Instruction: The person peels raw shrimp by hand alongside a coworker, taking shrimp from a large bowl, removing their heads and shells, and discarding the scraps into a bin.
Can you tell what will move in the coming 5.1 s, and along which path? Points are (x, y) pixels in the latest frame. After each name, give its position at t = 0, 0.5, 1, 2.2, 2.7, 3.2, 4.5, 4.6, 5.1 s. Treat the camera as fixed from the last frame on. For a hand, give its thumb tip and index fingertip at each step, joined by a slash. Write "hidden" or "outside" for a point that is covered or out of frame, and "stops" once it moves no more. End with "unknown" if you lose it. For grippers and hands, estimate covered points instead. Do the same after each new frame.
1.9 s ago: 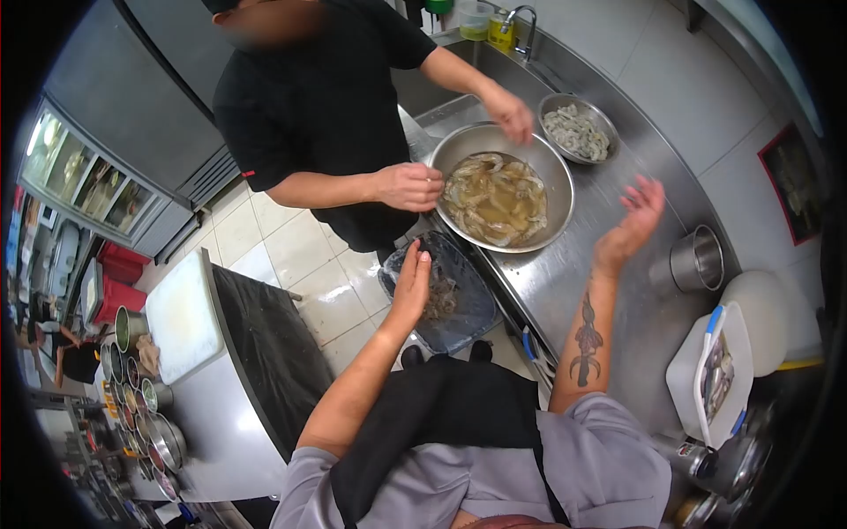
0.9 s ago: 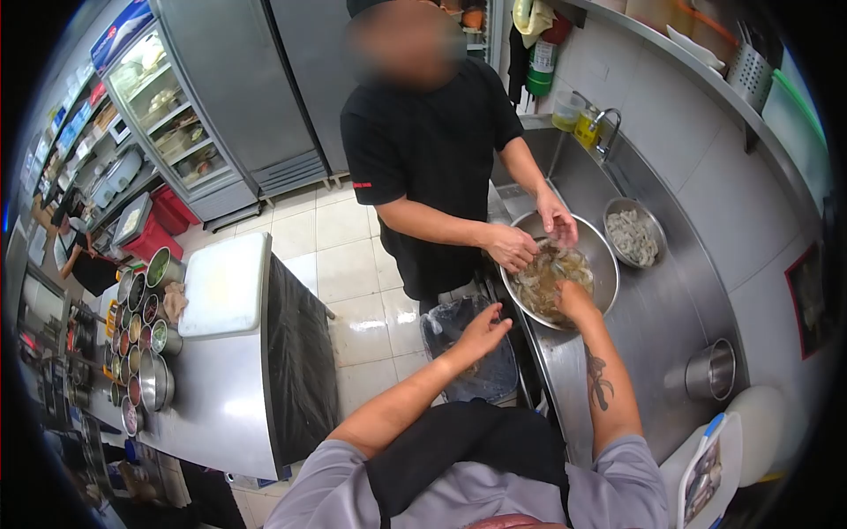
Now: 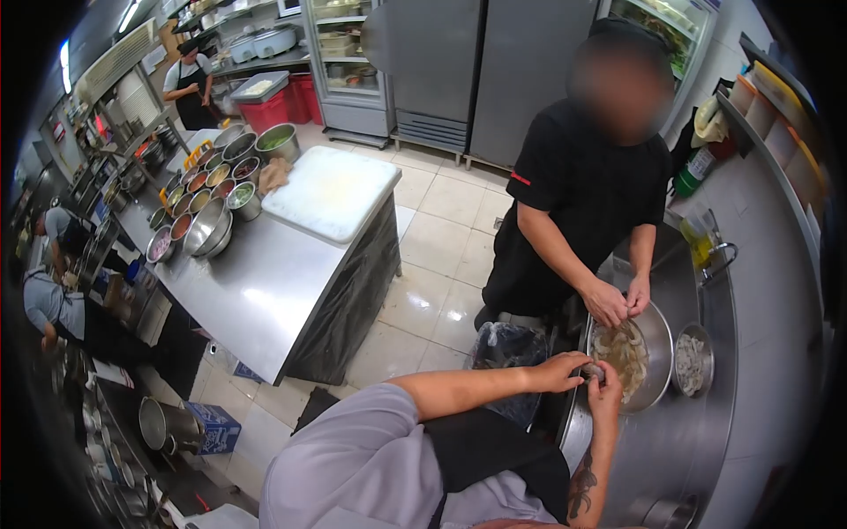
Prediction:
left hand: (580, 382)/(591, 360) (584, 381)/(589, 374) (577, 379)/(579, 377) (554, 371)/(553, 361) (574, 373)/(579, 366) (574, 380)/(581, 375) (571, 368)/(579, 363) (573, 370)/(581, 364) (579, 379)/(587, 375)
right hand: (596, 377)/(599, 363) (585, 385)/(590, 373) (581, 389)/(585, 380) (586, 376)/(586, 376) (577, 374)/(578, 372) (578, 383)/(579, 378) (660, 464)/(683, 441) (658, 460)/(681, 433) (656, 466)/(677, 435)

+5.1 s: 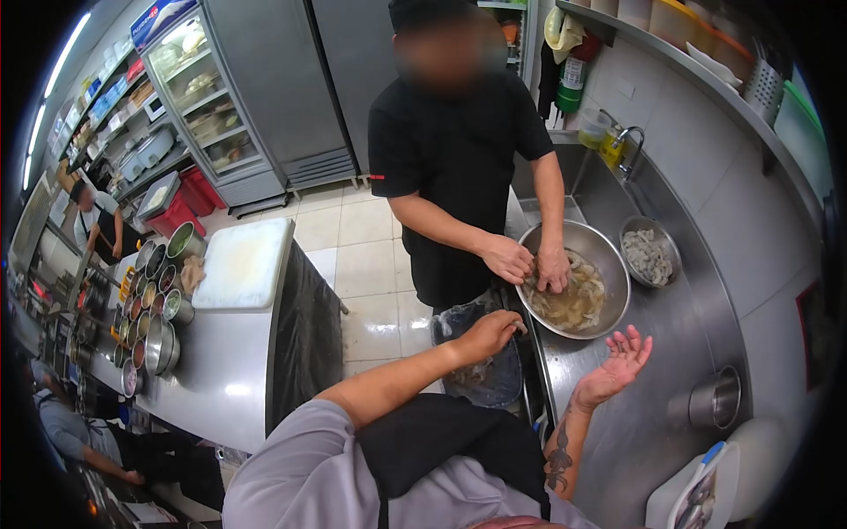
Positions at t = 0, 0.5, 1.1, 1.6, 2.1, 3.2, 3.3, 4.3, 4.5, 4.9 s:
right hand: (635, 378)/(647, 334) (517, 338)/(517, 329) (508, 341)/(510, 338) (511, 338)/(511, 335) (512, 331)/(510, 330) (521, 328)/(516, 330) stops

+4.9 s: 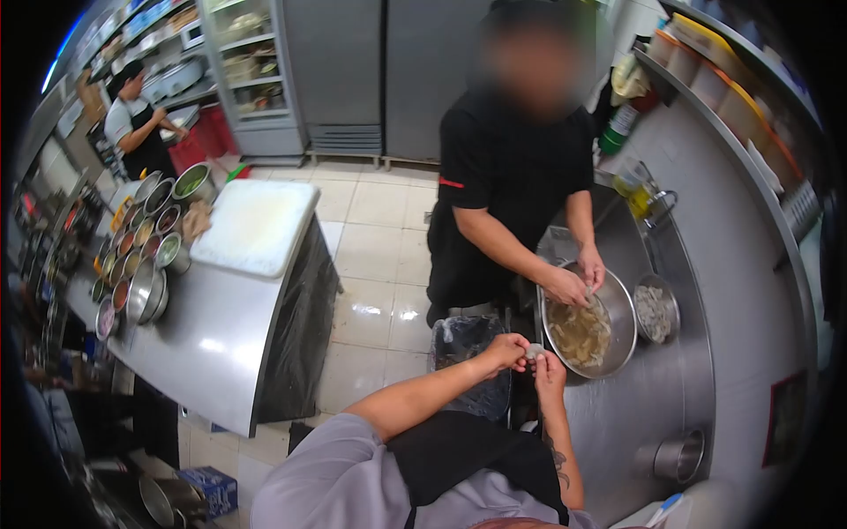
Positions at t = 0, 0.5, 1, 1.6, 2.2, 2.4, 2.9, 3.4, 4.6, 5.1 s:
raw gray shrimp: (535, 350) (536, 352) (543, 353) (538, 352) (542, 353) (542, 354) (547, 354) (547, 350) (539, 346) (528, 332)
left hand: (526, 351)/(529, 349) (528, 351)/(530, 350) (536, 358)/(538, 356) (536, 350)/(535, 349) (539, 356)/(539, 352) (543, 355)/(541, 352) (543, 354)/(544, 347) (536, 345)/(537, 343) (541, 344)/(543, 347) (534, 335)/(532, 337)
right hand: (541, 355)/(536, 354) (543, 356)/(537, 356) (546, 358)/(540, 357) (540, 360)/(535, 360) (548, 362)/(541, 365) (546, 364)/(538, 367) (550, 363)/(542, 366) (550, 360)/(542, 363) (541, 362)/(532, 369) (644, 345)/(659, 336)

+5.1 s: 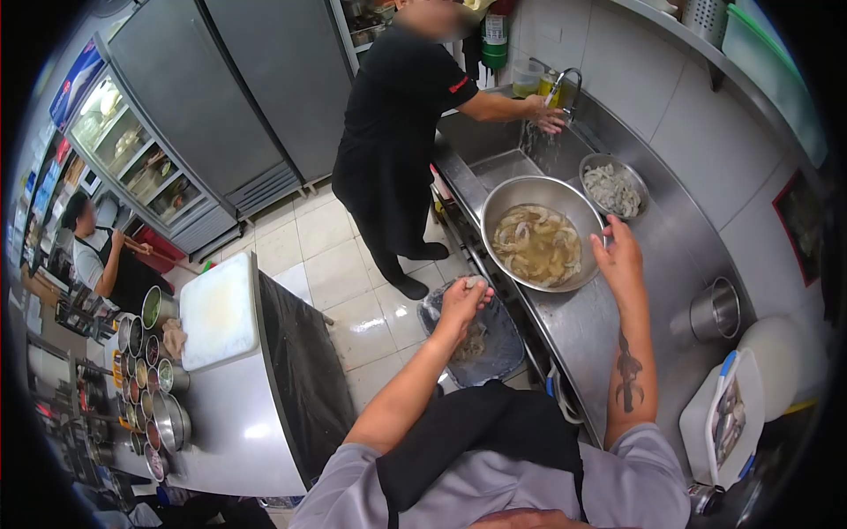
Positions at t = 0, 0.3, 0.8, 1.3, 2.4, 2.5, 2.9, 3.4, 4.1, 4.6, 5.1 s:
raw gray shrimp: hidden hidden hidden hidden hidden hidden hidden hidden (557, 263) (515, 288) (506, 291)
left hand: (483, 281)/(485, 283) (489, 283)/(489, 284) (493, 286)/(495, 287) (480, 290)/(484, 292) (496, 300)/(497, 299) (491, 301)/(492, 299) (469, 309)/(471, 307) (485, 300)/(486, 296) (514, 303)/(510, 280) (514, 297)/(511, 280) (503, 297)/(503, 288)
right hand: (597, 237)/(610, 218) (574, 253)/(579, 241) (501, 295)/(498, 300) (492, 303)/(490, 315) (619, 215)/(622, 209) (584, 228)/(581, 220) (526, 251)/(523, 244) (537, 266)/(541, 257) (556, 265)/(561, 264) (521, 294)/(516, 290) (514, 300)/(513, 292)

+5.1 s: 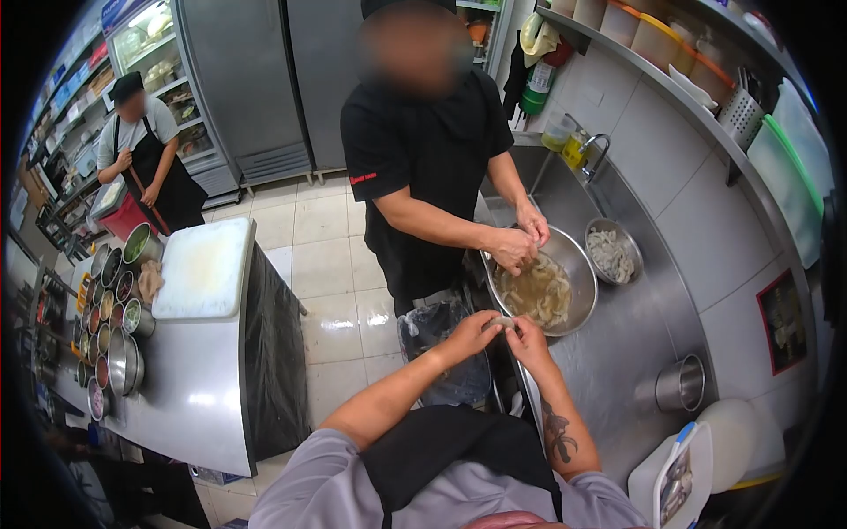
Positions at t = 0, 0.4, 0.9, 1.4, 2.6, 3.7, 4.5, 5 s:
left hand: (500, 326)/(501, 318) (498, 329)/(501, 322) (488, 326)/(492, 321) (481, 324)/(481, 327) (495, 337)/(495, 334) (487, 330)/(492, 325) (483, 327)/(488, 327) (488, 326)/(497, 319)
right hand: (509, 331)/(509, 324) (505, 331)/(506, 326) (501, 330)/(505, 330) (495, 334)/(498, 334) (498, 338)/(499, 338) (494, 335)/(493, 327) (498, 333)/(496, 327) (502, 329)/(502, 322)

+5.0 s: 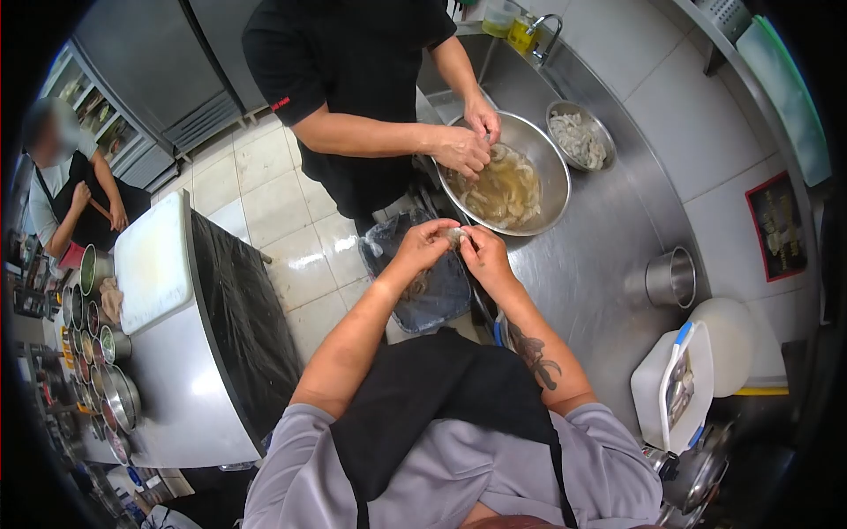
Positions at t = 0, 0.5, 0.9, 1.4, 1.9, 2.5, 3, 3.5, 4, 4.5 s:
raw gray shrimp: (455, 235) (454, 230) (453, 227) (450, 226) (453, 226) (450, 221) (442, 221) (432, 218) (522, 209) hidden
left hand: (448, 239)/(457, 229) (445, 231)/(448, 224) (454, 233)/(456, 223) (453, 231)/(455, 232) (455, 233)/(460, 228) (448, 219)/(454, 220) (437, 214)/(443, 215) (441, 221)/(440, 220) (465, 245)/(467, 243) (451, 250)/(438, 219)
right hand: (465, 239)/(463, 232) (465, 233)/(464, 225) (462, 230)/(461, 223) (461, 236)/(456, 232) (464, 236)/(458, 237) (458, 239)/(452, 244) (455, 241)/(450, 252) (447, 257)/(451, 243) (535, 206)/(532, 205) (521, 197)/(520, 185)

